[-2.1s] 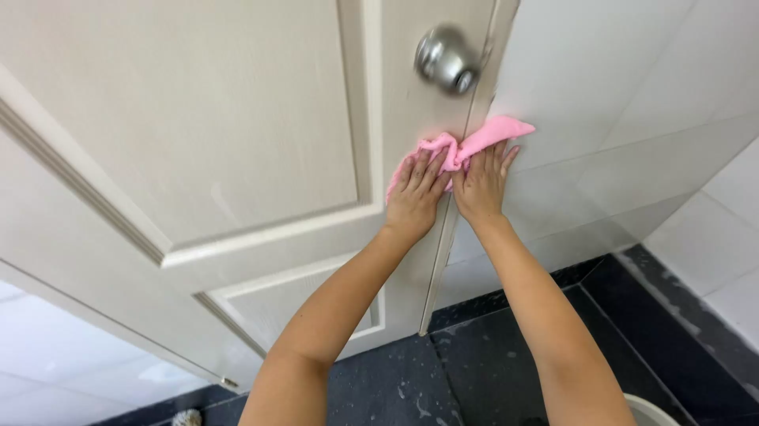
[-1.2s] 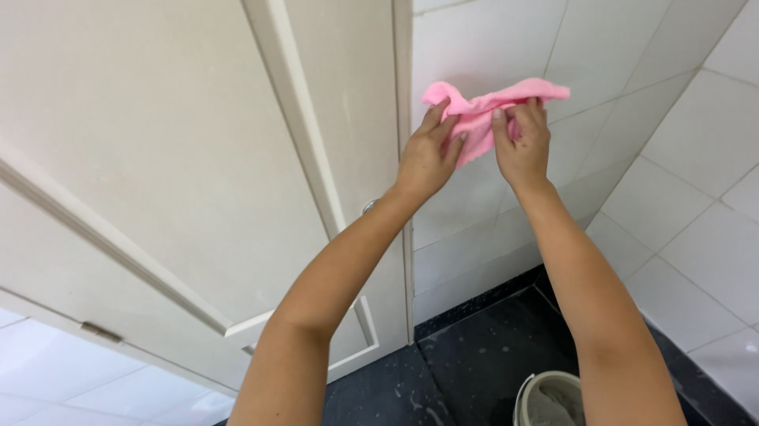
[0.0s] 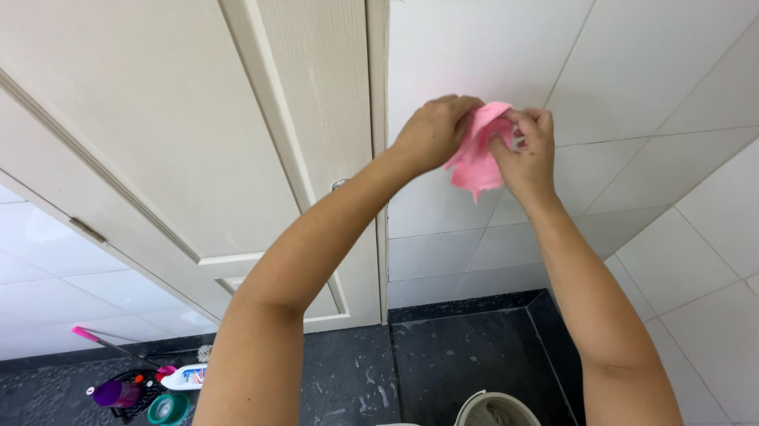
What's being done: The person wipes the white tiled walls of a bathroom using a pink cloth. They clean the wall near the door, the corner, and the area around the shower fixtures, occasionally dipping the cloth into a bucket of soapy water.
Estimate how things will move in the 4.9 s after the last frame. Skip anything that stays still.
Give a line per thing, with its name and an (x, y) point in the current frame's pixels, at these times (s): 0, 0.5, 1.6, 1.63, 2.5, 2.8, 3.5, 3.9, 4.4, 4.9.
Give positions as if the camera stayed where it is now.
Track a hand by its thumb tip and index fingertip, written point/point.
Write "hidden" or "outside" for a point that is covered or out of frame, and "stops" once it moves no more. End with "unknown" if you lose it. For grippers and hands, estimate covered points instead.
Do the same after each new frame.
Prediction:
pink cloth: (480, 144) (446, 146) (493, 28) (496, 25) (555, 86) (518, 68) (453, 159) (524, 80) (472, 176) (434, 131)
left hand: (470, 115)/(480, 107) (422, 93)/(434, 91) (480, 53)/(482, 3) (483, 52)/(486, 2) (531, 108)/(564, 69) (487, 97)/(522, 53) (419, 194)/(432, 167) (495, 131)/(512, 85) (434, 193)/(462, 172) (403, 176)/(408, 140)
right hand: (494, 132)/(499, 114) (476, 121)/(466, 113) (500, 51)/(519, 18) (500, 50)/(520, 14) (533, 108)/(567, 85) (518, 83)/(541, 52) (433, 174)/(453, 151) (509, 95)/(535, 61) (455, 192)/(486, 170) (415, 145)/(419, 115)

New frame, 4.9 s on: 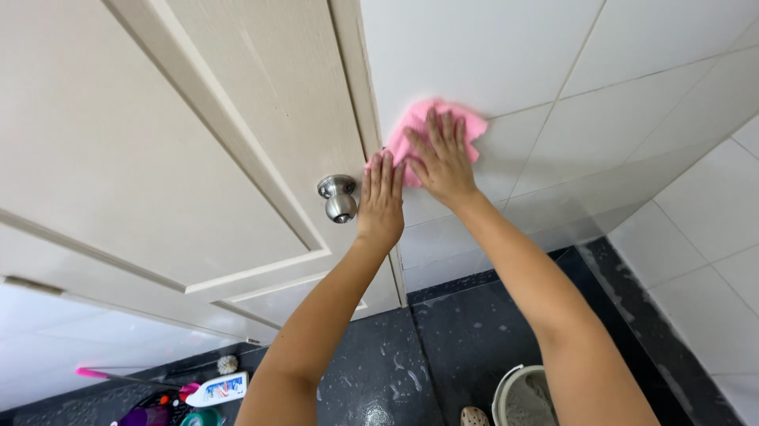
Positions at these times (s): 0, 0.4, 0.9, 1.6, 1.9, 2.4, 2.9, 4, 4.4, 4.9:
pink cloth: (425, 142) (444, 199) (502, 174) (591, 23) (526, 126) outside outside outside outside (606, 118)
left hand: (399, 195)/(398, 156) (409, 232)/(422, 204) (474, 202)/(489, 174) (555, 83)/(565, 26) (488, 154)/(515, 120) (565, 64)/outside outside outside outside (574, 133)/(603, 110)
right hand: (407, 159)/(405, 128) (430, 210)/(440, 186) (492, 179)/(519, 157) (575, 28)/outside (513, 132)/(546, 103) outside outside outside outside (589, 136)/(621, 112)

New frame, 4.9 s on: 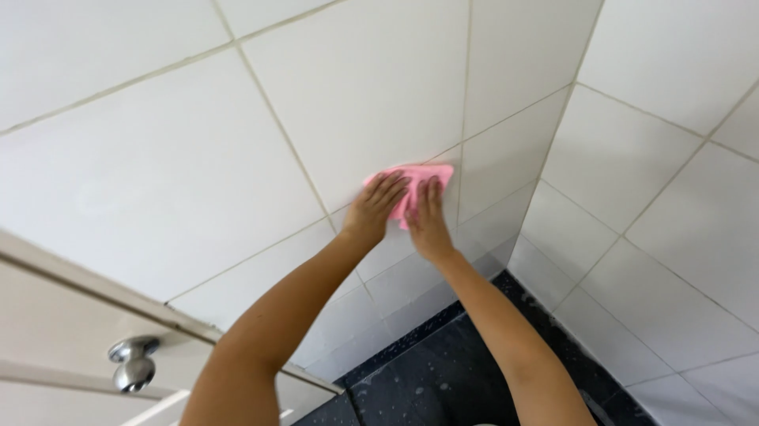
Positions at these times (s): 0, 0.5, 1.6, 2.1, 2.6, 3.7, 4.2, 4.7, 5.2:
pink cloth: (412, 189) (373, 87) outside (526, 128) (552, 39) outside (636, 16) (529, 130) (491, 177)
left hand: (387, 211)/(404, 184) (362, 132)/(363, 84) (512, 31)/outside (503, 153)/(518, 124) (514, 74)/(540, 29) outside (565, 101)/(608, 47) (495, 174)/(506, 135) (451, 233)/(458, 201)
right hand: (405, 208)/(425, 178) (368, 116)/(382, 73) outside (517, 139)/(536, 115) (545, 53)/(568, 18) outside (619, 42)/(638, 4) (511, 142)/(528, 118) (470, 191)/(486, 164)

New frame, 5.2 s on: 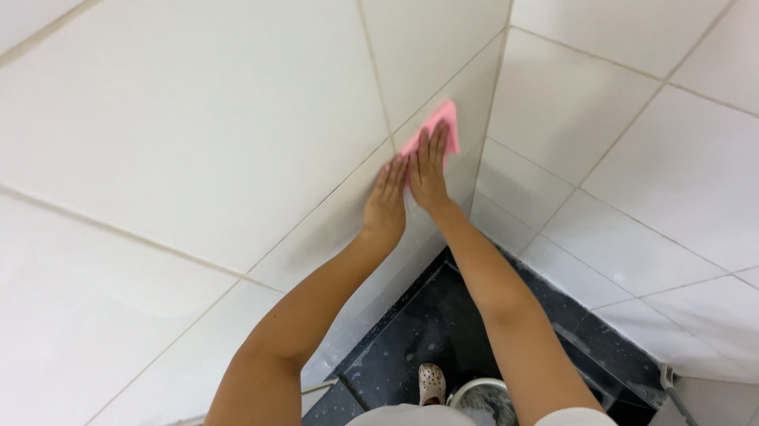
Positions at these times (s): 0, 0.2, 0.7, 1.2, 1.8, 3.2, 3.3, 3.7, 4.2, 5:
pink cloth: (432, 138) (408, 181) (283, 253) (158, 383) (248, 380) (286, 242) (296, 221) (362, 235) (366, 212) (443, 121)
left hand: (397, 201)/(401, 167) (373, 240)/(378, 210) (274, 329)/(275, 332) (213, 416)/(175, 396) (231, 409)/(247, 394) (247, 308)/(268, 246) (248, 275)/(279, 222) (332, 264)/(352, 244) (349, 257)/(368, 213) (431, 162)/(453, 145)
right hand: (412, 155)/(426, 125) (387, 197)/(404, 168) (266, 303)/(248, 280) (185, 391)/(136, 407) (268, 393)/(250, 385) (300, 247)/(304, 210) (308, 227)/(310, 190) (365, 239)/(381, 209) (360, 215)/(379, 180) (441, 127)/(462, 101)

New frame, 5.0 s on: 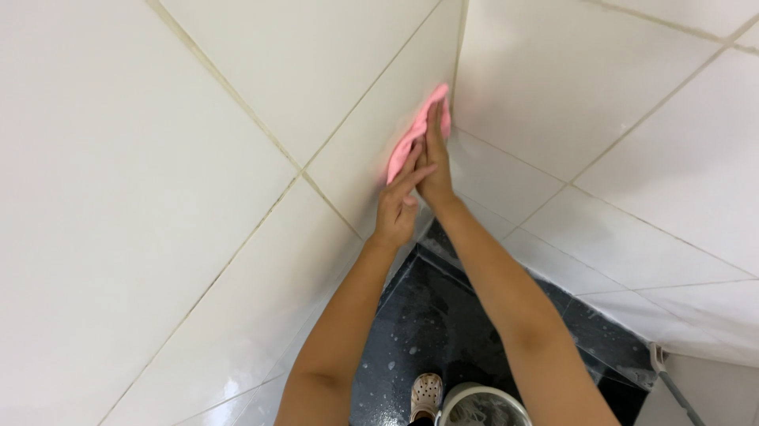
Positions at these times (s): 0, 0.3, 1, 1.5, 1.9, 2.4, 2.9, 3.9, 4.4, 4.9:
pink cloth: (417, 133) (442, 46) (417, 183) (352, 246) (294, 355) outside outside outside outside outside
left hand: (413, 195)/(434, 164) (403, 118)/(442, 61) (426, 188)/(425, 170) (374, 307)/(357, 273) (344, 393)/(304, 358) outside outside outside outside outside
right hand: (414, 137)/(435, 101) (442, 42)/outside (438, 171)/(435, 157) (355, 251)/(349, 240) (304, 353)/(298, 345) outside outside outside outside outside

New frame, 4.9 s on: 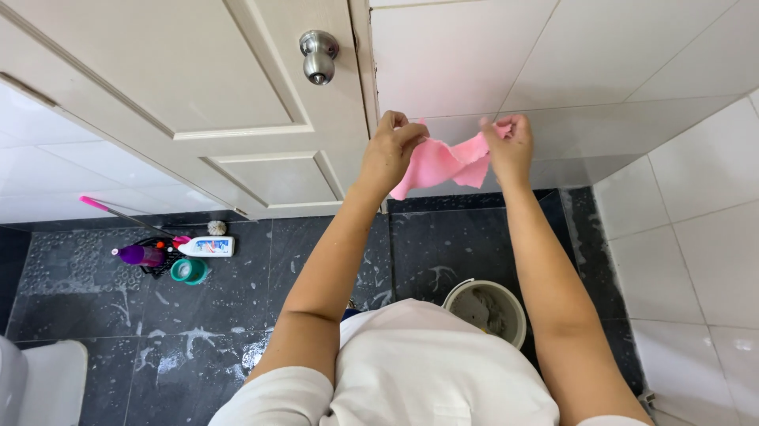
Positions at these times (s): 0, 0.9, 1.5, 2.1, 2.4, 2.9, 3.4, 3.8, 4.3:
pink cloth: (445, 162) (430, 180) (431, 188) (465, 205) (448, 216) (462, 183) (449, 179) (455, 183) (452, 147)
left hand: (421, 138)/(424, 132) (430, 161)/(431, 152) (426, 166)/(430, 162) (453, 179)/(461, 157) (459, 179)/(457, 169) (444, 166)/(448, 159) (443, 158)/(446, 147) (464, 146)/(457, 125) (428, 131)/(425, 123)
right hand: (488, 123)/(497, 121) (453, 176)/(436, 143) (461, 186)/(464, 167) (457, 172)/(455, 171) (465, 181)/(466, 171) (486, 190)/(489, 184) (467, 171)/(464, 162) (466, 163)/(475, 142) (476, 140)/(482, 128)

